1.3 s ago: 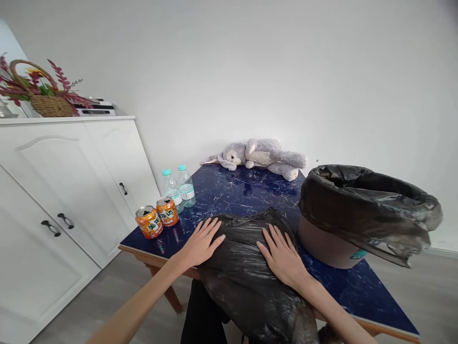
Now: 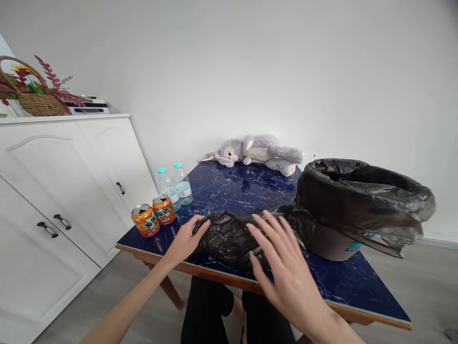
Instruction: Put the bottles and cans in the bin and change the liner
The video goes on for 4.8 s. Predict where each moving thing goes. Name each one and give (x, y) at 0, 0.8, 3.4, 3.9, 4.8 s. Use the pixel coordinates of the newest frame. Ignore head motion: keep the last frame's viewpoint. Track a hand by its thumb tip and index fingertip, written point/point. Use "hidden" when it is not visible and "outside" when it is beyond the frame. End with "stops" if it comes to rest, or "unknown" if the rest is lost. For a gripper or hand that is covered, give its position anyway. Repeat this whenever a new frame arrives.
loose black trash bag: (240, 239) (237, 241) (169, 291) (177, 277) hidden
left hand: (209, 222)/(209, 225) (199, 246)/(200, 242) (190, 216)/(184, 228) (206, 190)/(212, 189) unknown
right hand: (256, 253)/(251, 223) (260, 246)/(262, 224) outside (209, 285)/(209, 233) (215, 260)/(215, 234)

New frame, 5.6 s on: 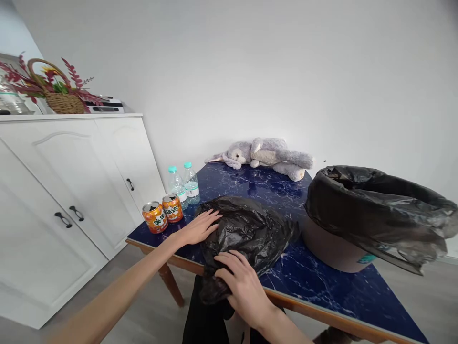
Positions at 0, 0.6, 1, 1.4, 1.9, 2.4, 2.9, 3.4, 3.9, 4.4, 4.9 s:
loose black trash bag: (245, 237) (251, 237) (239, 234) (223, 230) (213, 232) (220, 226) (211, 232) (225, 235) (232, 235) (231, 230) (228, 231)
left hand: (218, 227)/(223, 217) (201, 232)/(202, 235) (194, 222)/(192, 218) (172, 235)/(179, 224) (179, 236)/(181, 241) (196, 254)/(207, 233) (172, 263)/(183, 242) (179, 275)/(200, 268) (224, 256)/(232, 234) (222, 252)/(229, 229) (215, 254)/(218, 238)
right hand: (231, 287)/(213, 276) (296, 252)/(314, 227) (246, 277)/(241, 256) (264, 262)/(259, 247) (225, 223)/(220, 208) (213, 223)/(212, 212) (236, 220)/(235, 211) (203, 263)/(195, 248) (236, 217)/(234, 217) (229, 233)/(231, 220) (240, 244)/(231, 242)

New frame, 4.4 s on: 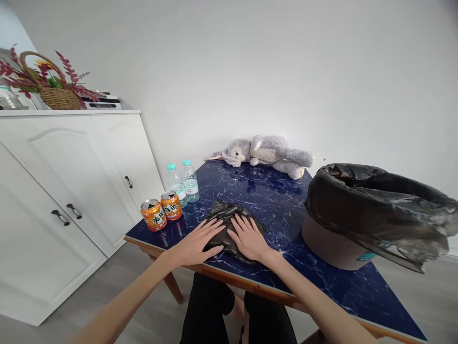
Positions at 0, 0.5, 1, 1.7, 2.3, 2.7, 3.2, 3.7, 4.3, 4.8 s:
loose black trash bag: (230, 227) (227, 229) (237, 237) (233, 232) (230, 234) (232, 226) (256, 207) (284, 200) (289, 199) (315, 204)
left hand: (221, 250)/(228, 227) (215, 252)/(217, 236) (217, 230)/(220, 219) (223, 253)/(224, 227) (203, 230)/(208, 225) (194, 226)/(201, 223) (197, 227)/(203, 227) (199, 229)/(205, 230) stops
right hand: (228, 230)/(230, 218) (239, 241)/(230, 240) (223, 243)/(221, 225) (223, 237)/(219, 224) (203, 270)/(211, 247) (212, 248)/(221, 231) (244, 216)/(249, 208) (266, 202)/(276, 201) (268, 204)/(276, 201) (267, 222)/(271, 207)

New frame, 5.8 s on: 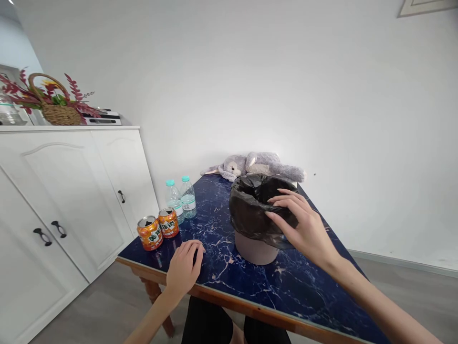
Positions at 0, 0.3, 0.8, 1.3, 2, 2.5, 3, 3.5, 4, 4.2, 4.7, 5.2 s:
clear bottle with teal cap: (188, 198) (188, 198) (188, 198) (188, 201) (277, 148) (253, 190) hidden hidden hidden hidden hidden hidden
clear bottle with teal cap: (174, 202) (174, 202) (174, 202) (174, 202) (174, 202) (174, 202) (176, 199) (182, 180) (264, 182) (266, 200) hidden hidden
orange soda can: (169, 224) (169, 224) (169, 224) (169, 224) (169, 224) (169, 224) (169, 224) (169, 224) (169, 224) (169, 224) (169, 226) (243, 167)
left hand: (201, 249)/(204, 253) (202, 250)/(204, 253) (195, 244)/(199, 241) (193, 181)/(192, 177) (260, 137)/(258, 121) (256, 185)/(256, 187) (187, 174)/(182, 169) (183, 170)/(179, 165) (269, 177)/(270, 165) (253, 177)/(256, 173) (184, 219)/(176, 208) (243, 168)/(241, 150)
right hand: (272, 215)/(271, 208) (286, 240)/(294, 211) (300, 268)/(295, 265) (299, 270)/(293, 268) (301, 267)/(293, 264) (302, 265)/(293, 264) (301, 268)/(293, 266) stops

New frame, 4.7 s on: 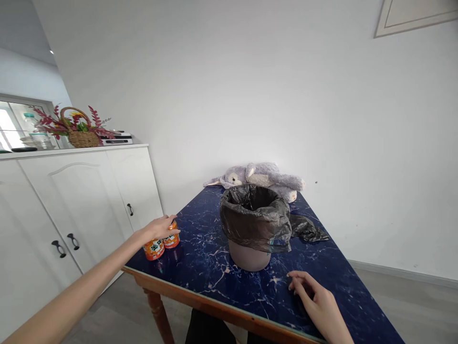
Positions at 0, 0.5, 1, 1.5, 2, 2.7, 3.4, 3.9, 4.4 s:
orange soda can: (171, 235) (233, 180) (249, 208) (249, 208) hidden hidden hidden hidden hidden
orange soda can: (154, 247) (154, 247) (154, 247) (172, 214) (250, 187) (251, 206) stops
left hand: (185, 229)/(179, 219) (230, 182)/(229, 166) (190, 208)/(186, 198) (176, 213)/(172, 201) (251, 187)/(250, 175) (215, 190)/(217, 194) (206, 247)/(202, 236) (205, 248)/(203, 238) (214, 207)/(228, 231)
right hand: (293, 278)/(288, 277) (292, 278)/(288, 278) (292, 277)/(288, 277) (290, 279)/(287, 278) (290, 275)/(285, 276) (291, 275)/(286, 276) (287, 273)/(283, 271) (263, 253)/(261, 236) (286, 207)/(283, 215)

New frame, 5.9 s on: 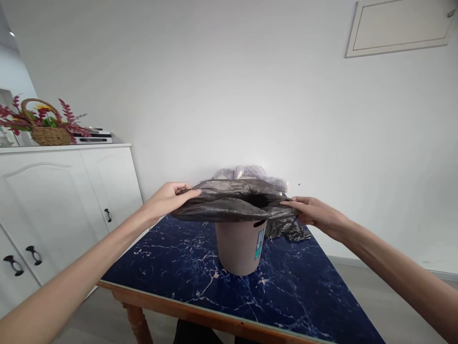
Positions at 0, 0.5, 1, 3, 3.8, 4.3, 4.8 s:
black bin liner: (240, 203) (239, 217) (241, 222) (243, 231) (240, 217) (244, 216) (239, 210)
left hand: (205, 193)/(193, 201) (173, 216)/(166, 225) (219, 231)/(215, 212) (220, 234)/(216, 213) (201, 188)/(204, 198) (230, 214)/(239, 218) (230, 194)/(240, 189)
right hand: (281, 202)/(296, 209) (312, 225)/(318, 232) (271, 221)/(267, 216) (299, 244)/(282, 234) (283, 178)/(282, 196) (241, 181)/(246, 200) (239, 202)/(241, 209)

